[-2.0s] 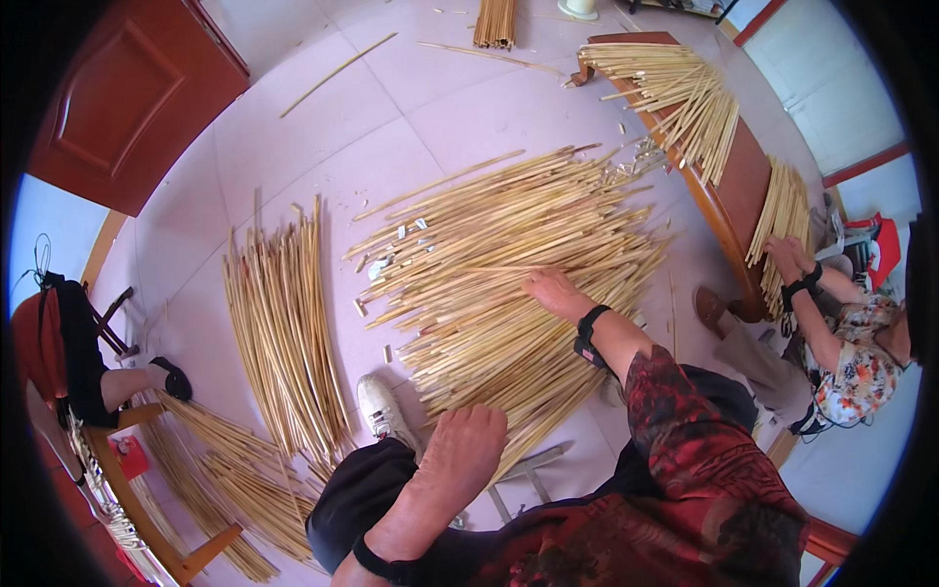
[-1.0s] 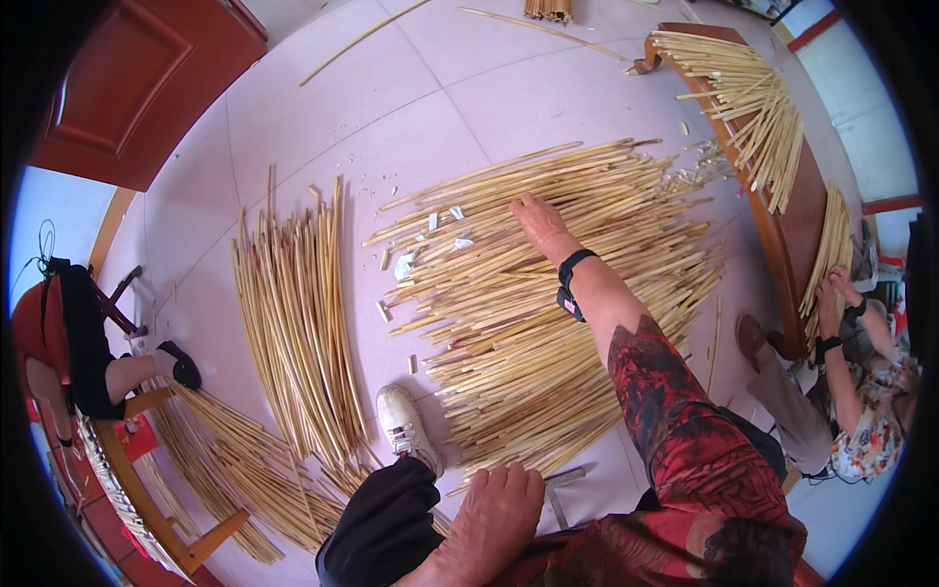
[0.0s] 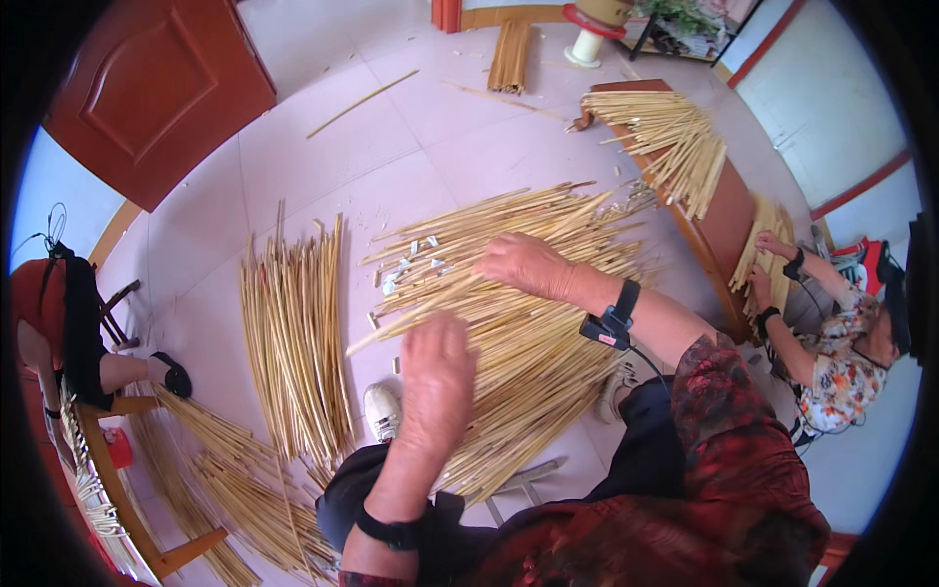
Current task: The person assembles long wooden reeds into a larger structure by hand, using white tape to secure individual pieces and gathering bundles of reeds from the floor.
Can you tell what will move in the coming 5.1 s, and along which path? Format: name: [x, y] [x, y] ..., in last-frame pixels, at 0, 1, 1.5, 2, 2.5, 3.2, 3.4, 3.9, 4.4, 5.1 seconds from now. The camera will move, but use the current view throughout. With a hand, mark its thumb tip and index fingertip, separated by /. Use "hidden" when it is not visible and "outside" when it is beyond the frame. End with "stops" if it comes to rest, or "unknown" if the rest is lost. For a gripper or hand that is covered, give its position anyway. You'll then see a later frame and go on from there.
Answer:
long pale reed: [455, 291] [615, 220] [632, 218] [640, 222] [630, 227] [632, 224] [632, 239] [604, 303] [602, 342] [612, 318]
left hand: [479, 354]/[468, 340] [547, 330]/[558, 336] [544, 329]/[546, 329] [544, 327]/[544, 327] [546, 336]/[544, 335] [541, 340]/[542, 346] [530, 342]/[526, 344] [499, 367]/[488, 362] [490, 366]/[483, 361] [508, 407]/[498, 403]
right hand: [495, 274]/[487, 268] [602, 263]/[575, 259] [610, 266]/[584, 253] [616, 258]/[597, 247] [614, 263]/[595, 249] [595, 280]/[579, 269] [601, 273]/[578, 283] [574, 329]/[568, 317] [574, 355]/[571, 351] [579, 340]/[573, 338]

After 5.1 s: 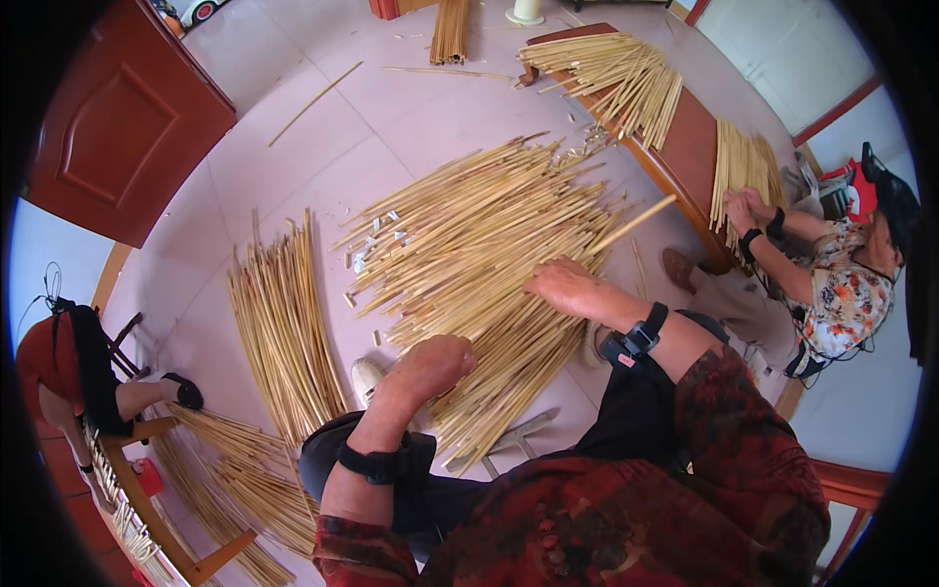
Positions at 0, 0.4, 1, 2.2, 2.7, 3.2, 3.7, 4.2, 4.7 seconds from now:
white tape strip: [365, 249] [365, 249] [365, 249] [365, 249] [365, 249] [367, 251] [363, 224] [294, 126] [352, 219]
left hand: [472, 364]/[464, 362] [471, 365]/[461, 364] [483, 377]/[470, 372] [478, 393]/[479, 388] [463, 385]/[462, 379] [463, 383]/[455, 370] [461, 392]/[450, 373] [440, 315]/[432, 312] [392, 264]/[376, 241]
right hand: [541, 291]/[536, 291] [530, 331]/[527, 331] [530, 302]/[531, 303] [477, 236]/[470, 238] [466, 248]/[463, 250] [405, 224]/[412, 223] [403, 205]/[405, 211] [392, 74]/[387, 84] [405, 168]/[409, 176]

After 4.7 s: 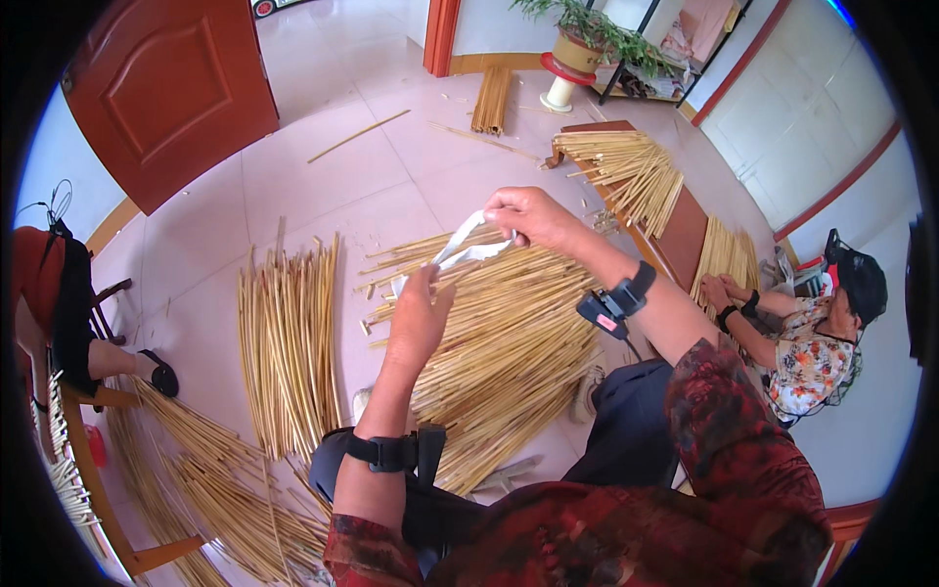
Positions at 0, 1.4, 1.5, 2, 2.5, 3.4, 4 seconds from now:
white tape strip: [461, 238] [310, 278] [289, 289] [321, 289] [449, 319] [458, 315] [466, 280]
long tan reed: hidden hidden hidden hidden [472, 270] [435, 218] [462, 255]
left hand: [450, 291]/[434, 269] [262, 272]/[274, 267] [247, 276]/[260, 269] [279, 263]/[290, 254] [449, 279]/[462, 272] [475, 266]/[466, 273] [483, 265]/[468, 278]
right hand: [488, 212]/[486, 219] [520, 307]/[513, 298] [529, 311]/[522, 302] [493, 332]/[492, 331] [501, 381]/[489, 367] [518, 378]/[506, 368] [495, 380]/[497, 373]

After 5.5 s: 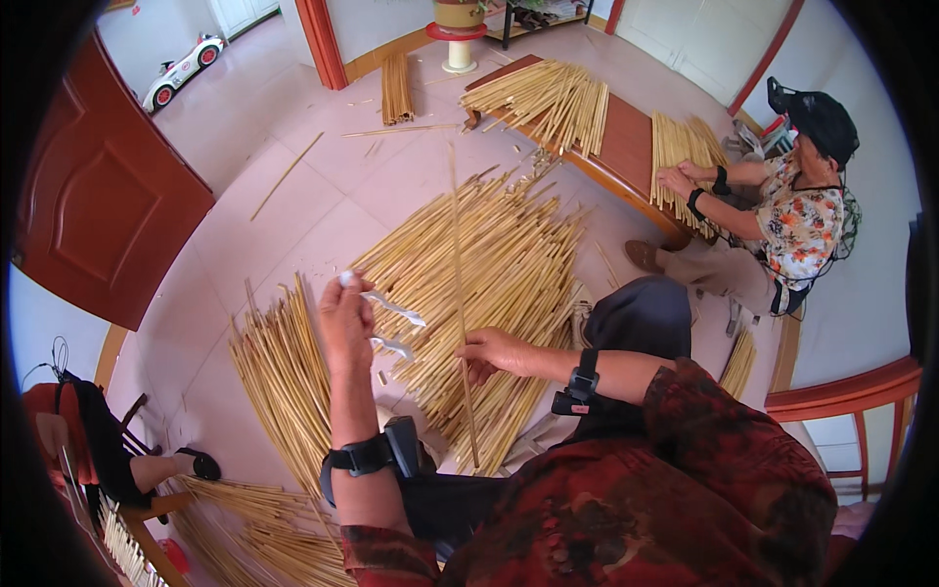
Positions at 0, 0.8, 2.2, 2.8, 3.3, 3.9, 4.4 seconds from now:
white tape strip: [367, 296] [343, 305] [481, 240] [476, 269] [533, 293] [470, 317] [317, 287]
long tan reed: [461, 305] hidden [517, 226] stops
left hand: [349, 279]/[361, 278] [323, 289]/[333, 280] [401, 293]/[405, 300] [394, 310]/[395, 319] [435, 333]/[433, 327] [457, 323]/[462, 323] [297, 287]/[303, 280]
right hand: [458, 352]/[459, 362] [474, 330]/[472, 337] [558, 186]/[558, 198] [542, 219]/[541, 224] [524, 277]/[517, 277] [501, 326]/[482, 318] [503, 311]/[497, 308]

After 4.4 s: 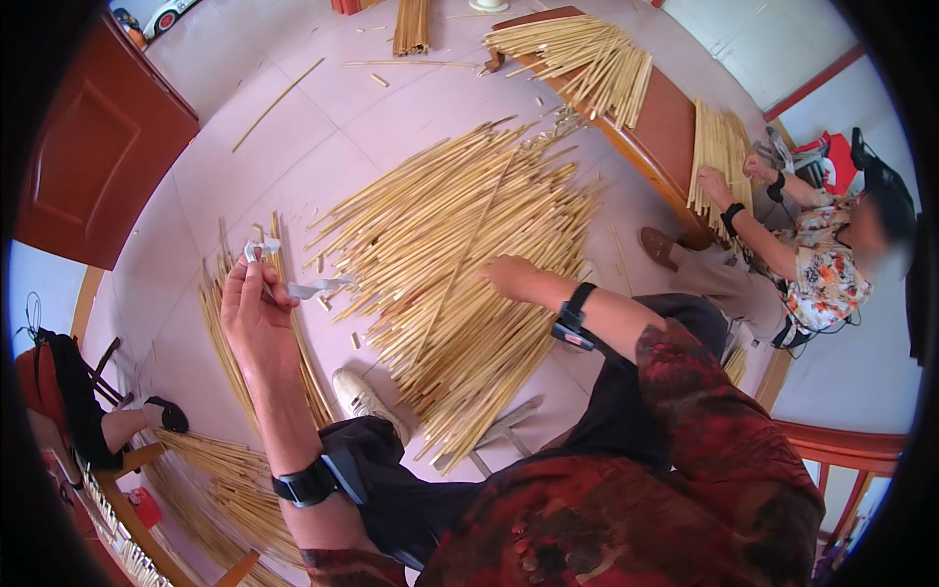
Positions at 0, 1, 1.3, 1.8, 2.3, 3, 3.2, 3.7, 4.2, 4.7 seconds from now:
white tape strip: [274, 264] [303, 263] [306, 265] [324, 257] [336, 263] [328, 265] [310, 267] [331, 262] [351, 262] [353, 268]
long brownish reed: hidden hidden hidden hidden hidden [420, 355] [419, 358] [481, 319] hidden hidden
large pile of reeds: [462, 267] [462, 267] [462, 267] [462, 269] [458, 266] [455, 256] [455, 256] [455, 256] [455, 256] [459, 246]
left hand: [250, 265]/[257, 255] [291, 284]/[295, 274] [287, 282]/[295, 271] [309, 279]/[316, 266] [323, 280]/[330, 269] [316, 284]/[323, 274] [301, 288]/[308, 277] [320, 276]/[328, 266] [342, 272]/[349, 263] [345, 286]/[351, 276]
right hand: [495, 288]/[489, 282] [459, 284]/[458, 284] [457, 295]/[456, 295] [509, 413]/[495, 408] [480, 408]/[475, 404] [411, 341]/[411, 341] [421, 338]/[424, 339] [507, 284]/[504, 282] [490, 404]/[496, 404] [451, 347]/[452, 360]

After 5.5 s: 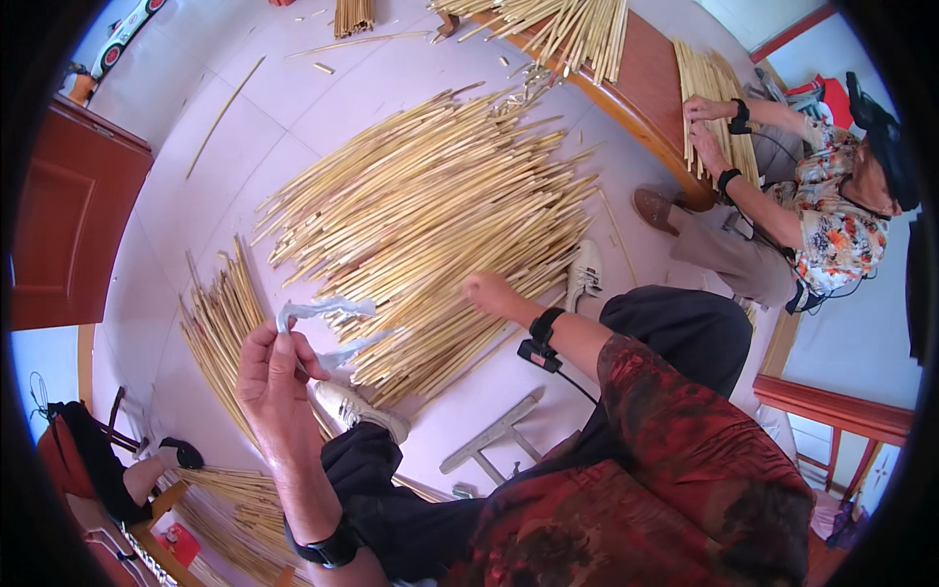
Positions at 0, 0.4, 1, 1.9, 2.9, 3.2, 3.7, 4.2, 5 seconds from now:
white tape strip: [293, 311] [263, 318] [261, 302] [263, 310] [290, 311] [286, 305] [355, 349] [475, 370] [532, 353]
left hand: [281, 338]/[287, 323] [254, 347]/[262, 330] [254, 325]/[262, 309] [256, 338]/[262, 320] [276, 336]/[282, 320] [277, 330]/[282, 315] [354, 334]/[363, 325] [356, 417]/[361, 413] [458, 434]/[454, 419]
right hand: [467, 292]/[465, 296] [483, 256]/[479, 251] [497, 249]/[491, 250] [486, 266]/[493, 264] [504, 284]/[503, 282] [433, 321]/[434, 320] [402, 303]/[382, 276] [651, 285]/[620, 299] [623, 275]/[615, 272]

